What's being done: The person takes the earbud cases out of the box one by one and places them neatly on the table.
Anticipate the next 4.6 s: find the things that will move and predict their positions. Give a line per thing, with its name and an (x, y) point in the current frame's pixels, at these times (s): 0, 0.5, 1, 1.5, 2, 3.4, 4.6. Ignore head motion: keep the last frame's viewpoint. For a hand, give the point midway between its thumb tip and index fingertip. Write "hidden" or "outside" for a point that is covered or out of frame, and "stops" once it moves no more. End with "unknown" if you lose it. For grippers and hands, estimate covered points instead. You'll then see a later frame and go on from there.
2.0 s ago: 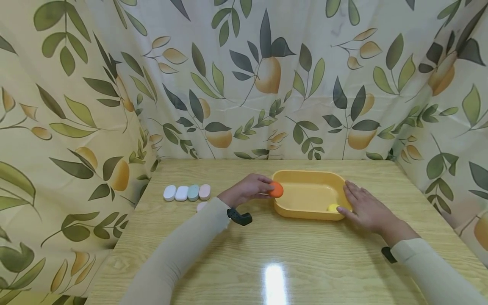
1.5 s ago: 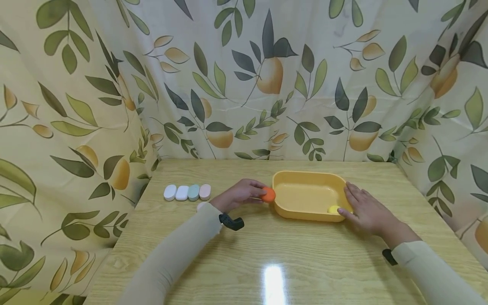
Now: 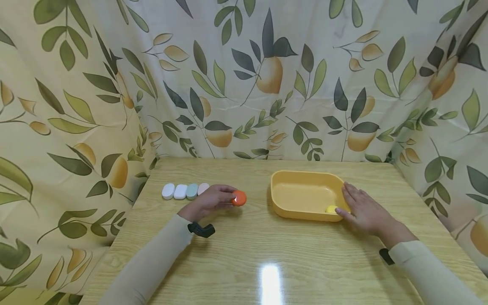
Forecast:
round orange earbud case: (239, 198) (223, 195) (211, 196) (204, 199) (197, 201) (187, 205) (188, 206)
left hand: (246, 195) (230, 191) (219, 192) (211, 195) (203, 197) (194, 202) (192, 204)

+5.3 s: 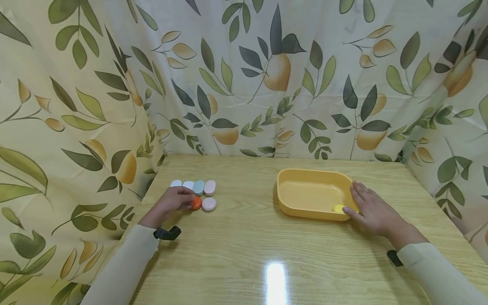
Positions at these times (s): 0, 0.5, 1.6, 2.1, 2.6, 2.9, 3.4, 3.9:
left hand: (204, 195) (225, 189) (292, 187) (311, 192) (335, 202) (338, 202) (342, 202) (347, 204)

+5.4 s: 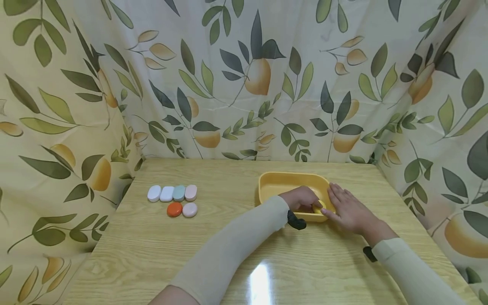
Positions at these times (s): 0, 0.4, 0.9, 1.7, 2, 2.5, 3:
round yellow earbud case: (319, 207) (316, 203) (306, 197) (281, 192) (265, 193) (254, 195) (244, 194)
left hand: (329, 207) (326, 202) (316, 195) (290, 189) (275, 189) (263, 190) (252, 190)

